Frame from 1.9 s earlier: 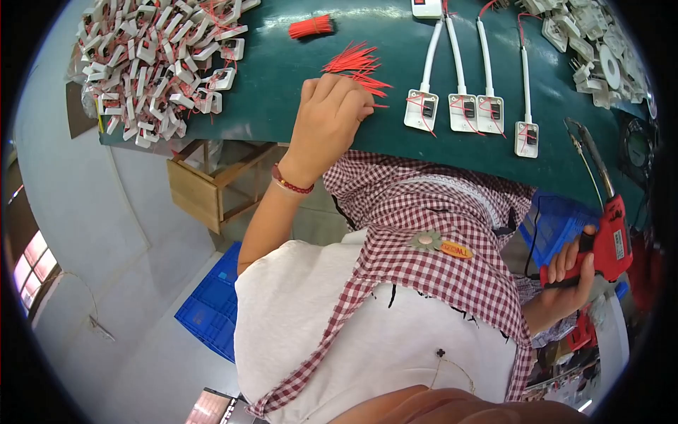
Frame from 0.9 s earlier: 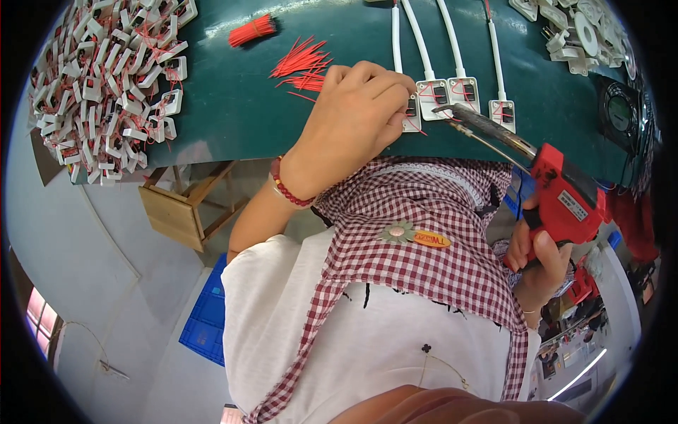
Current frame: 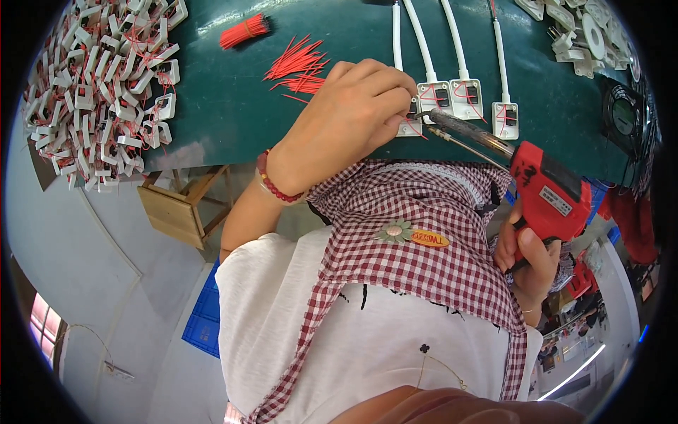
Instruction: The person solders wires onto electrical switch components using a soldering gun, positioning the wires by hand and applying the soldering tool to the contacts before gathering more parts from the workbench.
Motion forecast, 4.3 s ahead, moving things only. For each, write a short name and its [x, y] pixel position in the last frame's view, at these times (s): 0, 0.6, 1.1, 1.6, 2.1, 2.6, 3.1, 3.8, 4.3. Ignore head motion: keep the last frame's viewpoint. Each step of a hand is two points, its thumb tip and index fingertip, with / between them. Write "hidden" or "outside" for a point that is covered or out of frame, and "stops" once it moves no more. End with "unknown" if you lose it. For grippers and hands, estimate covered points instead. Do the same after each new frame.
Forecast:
red soldering gun: [545, 191] [554, 195] [557, 195] [572, 197] [568, 196] [562, 193] [559, 194] [563, 196] [567, 197]
left hand: [395, 115]/[397, 111] [397, 117]/[397, 112] [392, 115]/[394, 111] [400, 104]/[403, 93] [427, 103]/[429, 101] [428, 103]/[429, 101] [428, 102]/[429, 101] [427, 103]/[427, 101] [425, 108]/[424, 103]
right hand: [529, 229]/[515, 209] [540, 230]/[522, 197] [540, 230]/[522, 196] [557, 229]/[535, 195] [553, 225]/[533, 195] [545, 226]/[528, 199] [541, 227]/[528, 205] [544, 229]/[531, 197] [548, 229]/[532, 196]

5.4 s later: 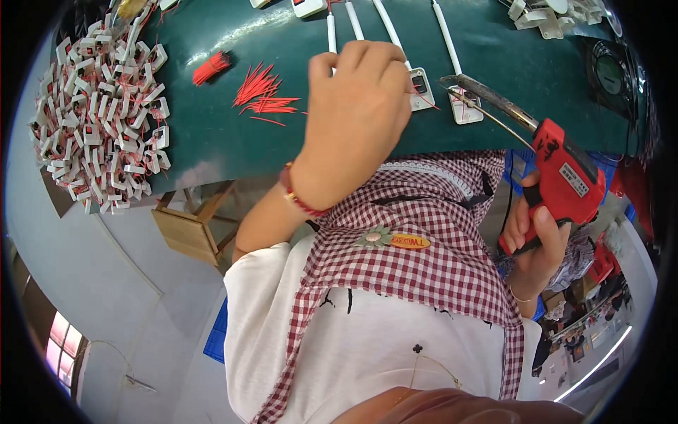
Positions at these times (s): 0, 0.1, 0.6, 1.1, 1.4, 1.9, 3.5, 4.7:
red soldering gun: [565, 173] [561, 173] [552, 168] [549, 173] [561, 175] [561, 171] [570, 197] [573, 201]
left hand: [389, 90]/[389, 79] [403, 89]/[405, 84] [405, 92]/[406, 89] [406, 92]/[406, 89] [407, 92]/[407, 89] [402, 95]/[402, 89] [452, 103]/[453, 101] [457, 104]/[458, 103]
right hand: [546, 206]/[528, 175] [544, 205]/[526, 176] [536, 201]/[518, 175] [530, 206]/[516, 185] [541, 211]/[525, 177] [540, 205]/[522, 174] [551, 224]/[539, 199] [553, 231]/[541, 200]

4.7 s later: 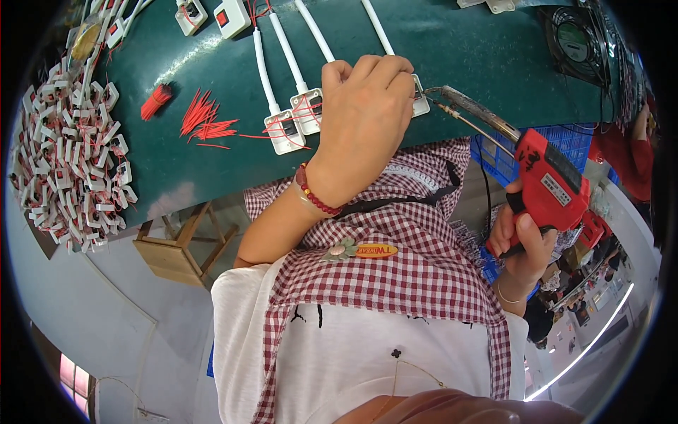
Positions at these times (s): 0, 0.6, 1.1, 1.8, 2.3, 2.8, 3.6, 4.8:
red soldering gun: [548, 180] [554, 177] [557, 162] [580, 182] [585, 166] [605, 151] [608, 119] hidden
white switch with stem: [284, 130] [284, 130] [362, 122] [381, 102] [419, 78] hidden hidden hidden
white switch with stem: [308, 110] [308, 110] [383, 92] [393, 72] [421, 48] hidden hidden hidden
white switch with stem: hidden hidden [401, 62] [400, 40] [426, 31] hidden hidden hidden
white switch with stem: [417, 95] [395, 103] [439, 53] [425, 18] [437, 24] hidden hidden hidden
left hand: [405, 95]/[405, 93] [385, 106]/[385, 99] [319, 115]/[330, 87] [326, 61]/[346, 18] [354, 50]/[349, 35] unknown
right hand: [528, 216]/[512, 183] [534, 210]/[516, 177] [538, 191]/[522, 158] [562, 200]/[554, 168] [567, 178]/[558, 147] [590, 158]/[575, 153] [588, 131]/[572, 92] unknown

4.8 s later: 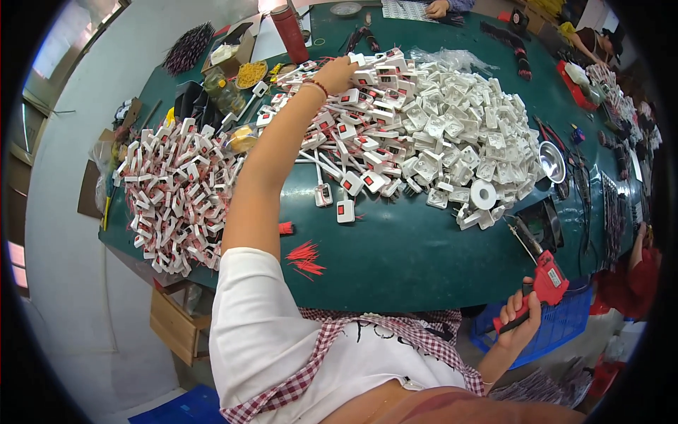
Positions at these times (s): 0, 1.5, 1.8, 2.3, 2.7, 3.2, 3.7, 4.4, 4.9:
red soldering gun: hidden [551, 294] [548, 294] [530, 280] [514, 289] [499, 288] [508, 290] [506, 291] [487, 289]
bunch of white switches with stems: [360, 66] [430, 250] [439, 255] [449, 252] stops
white switch with stem and red rocker: hidden hidden [420, 246] [402, 283] [408, 278] [406, 279] [401, 271] [399, 278] [394, 279]
left hand: [349, 84]/[355, 70] [411, 211]/[416, 211] [424, 220]/[441, 214] [384, 262]/[406, 260] [362, 260]/[372, 251] [405, 288]/[414, 273] [398, 289]/[407, 283] [396, 282]/[397, 274] [386, 275]/[385, 272]

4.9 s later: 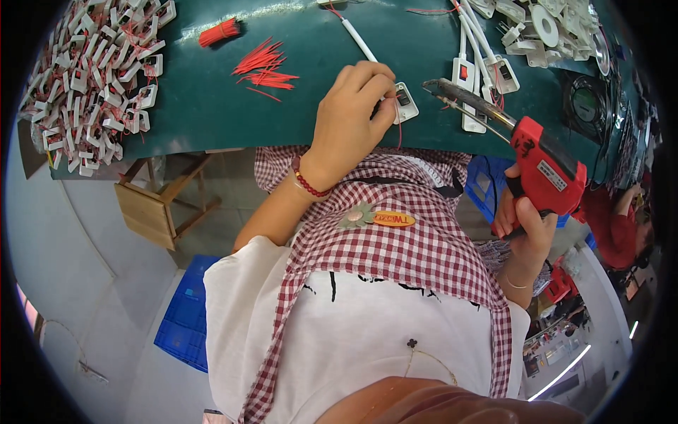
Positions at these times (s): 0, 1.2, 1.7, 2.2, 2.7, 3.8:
red soldering gun: [543, 167] [531, 157] [539, 159] [531, 159] [533, 158] [540, 162]
right hand: [527, 197]/[513, 166] [516, 190]/[504, 178] [521, 191]/[507, 169] [515, 191]/[500, 170] [517, 191]/[502, 170] [524, 196]/[507, 171]

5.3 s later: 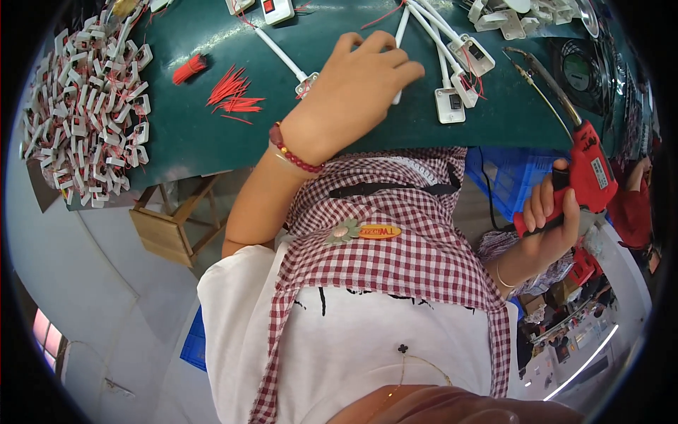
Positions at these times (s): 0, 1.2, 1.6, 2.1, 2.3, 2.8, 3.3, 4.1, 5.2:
red soldering gun: [591, 170] [529, 139] [520, 149] [516, 155] [514, 158] [514, 151] [511, 148] [514, 149] [500, 147]
bunch of white switches with stems: [461, 69] [453, 50] [449, 54] [455, 56] [458, 58] [452, 50] [451, 54] stops
left hand: [387, 87]/[421, 73] outside [410, 9]/[416, 6] outside [446, 3]/outside outside outside [434, 97]/[439, 90] [397, 118]/[399, 103]
right hand: [573, 190]/[557, 157] [502, 143]/[501, 117] [495, 152]/[495, 127] [488, 158]/[488, 131] [485, 160]/[487, 132] [487, 154]/[488, 127] [483, 152]/[486, 126] [488, 151]/[488, 125] [472, 151]/[472, 124]

